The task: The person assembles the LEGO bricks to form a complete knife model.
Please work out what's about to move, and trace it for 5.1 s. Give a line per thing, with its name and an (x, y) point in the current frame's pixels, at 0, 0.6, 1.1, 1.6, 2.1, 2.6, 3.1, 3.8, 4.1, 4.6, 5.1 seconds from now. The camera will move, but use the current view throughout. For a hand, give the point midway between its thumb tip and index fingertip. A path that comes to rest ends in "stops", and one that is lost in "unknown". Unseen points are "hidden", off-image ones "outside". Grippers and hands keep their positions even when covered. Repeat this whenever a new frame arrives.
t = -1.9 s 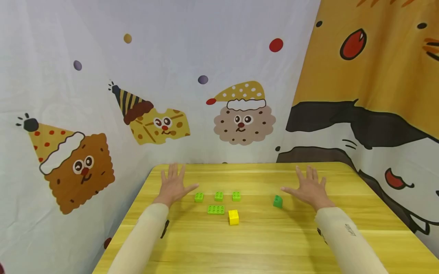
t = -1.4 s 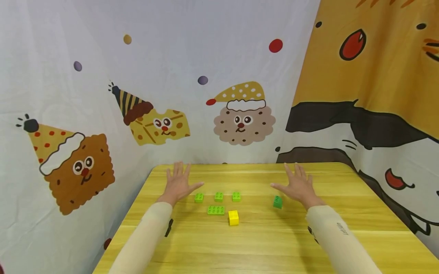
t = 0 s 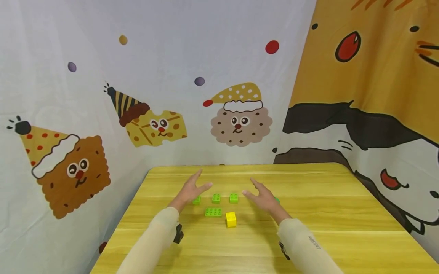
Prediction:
yellow square brick: (230, 220) (230, 220) (230, 220) (231, 219) (232, 219) (239, 217) stops
long lime green brick: (213, 212) (213, 212) (213, 212) (213, 212) (213, 212) (213, 212) (213, 212) (214, 212) (214, 212) (215, 209) (221, 202)
left hand: (207, 176) (211, 183) (213, 194) (212, 201) (211, 206) (212, 208) (211, 212) (213, 214) (213, 213) (214, 211) (219, 204)
right hand: (249, 185) (240, 200) (235, 213) (233, 218) (234, 219) (241, 218) stops

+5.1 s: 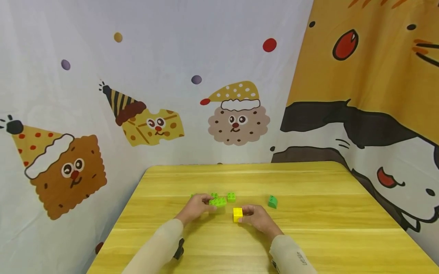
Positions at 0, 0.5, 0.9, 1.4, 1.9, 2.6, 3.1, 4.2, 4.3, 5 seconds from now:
long lime green brick: (218, 202) (224, 199) (230, 200) (236, 204) (238, 209) stops
left hand: (217, 203) (222, 201) (229, 202) (234, 206) (237, 211) stops

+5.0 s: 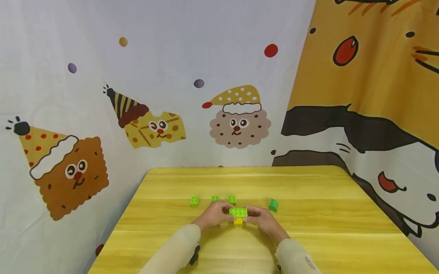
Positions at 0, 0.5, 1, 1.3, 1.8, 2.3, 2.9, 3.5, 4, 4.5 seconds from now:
small lime green square brick: (194, 201) (194, 201) (194, 201) (194, 201) (194, 201) (195, 201) (196, 199) (207, 191) (218, 190) (228, 193)
left hand: (237, 215) (225, 199) (203, 188) (196, 192) (195, 198) (195, 201) (196, 201) (207, 193) (219, 192) (228, 195)

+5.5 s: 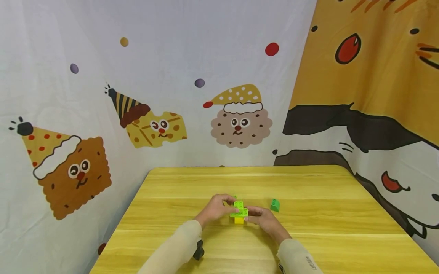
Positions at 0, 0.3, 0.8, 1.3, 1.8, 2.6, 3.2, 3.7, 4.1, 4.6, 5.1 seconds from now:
left hand: (240, 207) (240, 209) (241, 210) (240, 210) (241, 211) (241, 211) (231, 199) (221, 192) (216, 193) (214, 197) (216, 199)

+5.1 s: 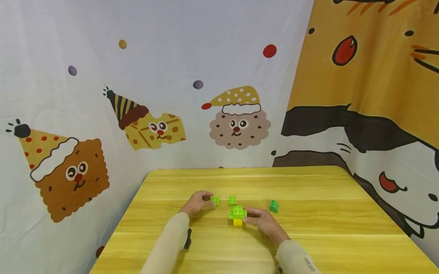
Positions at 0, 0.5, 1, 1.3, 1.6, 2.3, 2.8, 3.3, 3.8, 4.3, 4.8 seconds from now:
small lime green square brick: (215, 201) (215, 201) (214, 199) (214, 197) (216, 195) (226, 193) (235, 198) (237, 204) stops
left hand: (215, 200) (216, 202) (215, 201) (214, 198) (217, 197) (226, 195) (236, 201) (238, 207) stops

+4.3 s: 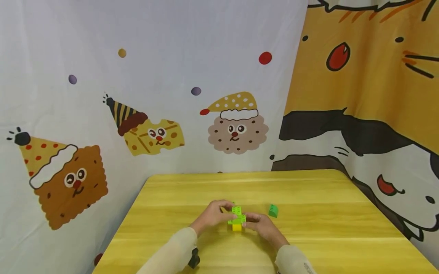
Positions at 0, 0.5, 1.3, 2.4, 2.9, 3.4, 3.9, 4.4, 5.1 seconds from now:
small lime green square brick: (233, 203) (233, 203) (233, 203) (233, 203) (233, 203) (233, 203) (233, 203) (230, 204) (224, 198)
left hand: (238, 212) (238, 213) (239, 214) (240, 215) (230, 203) (225, 200) (230, 204) (230, 207) (224, 200)

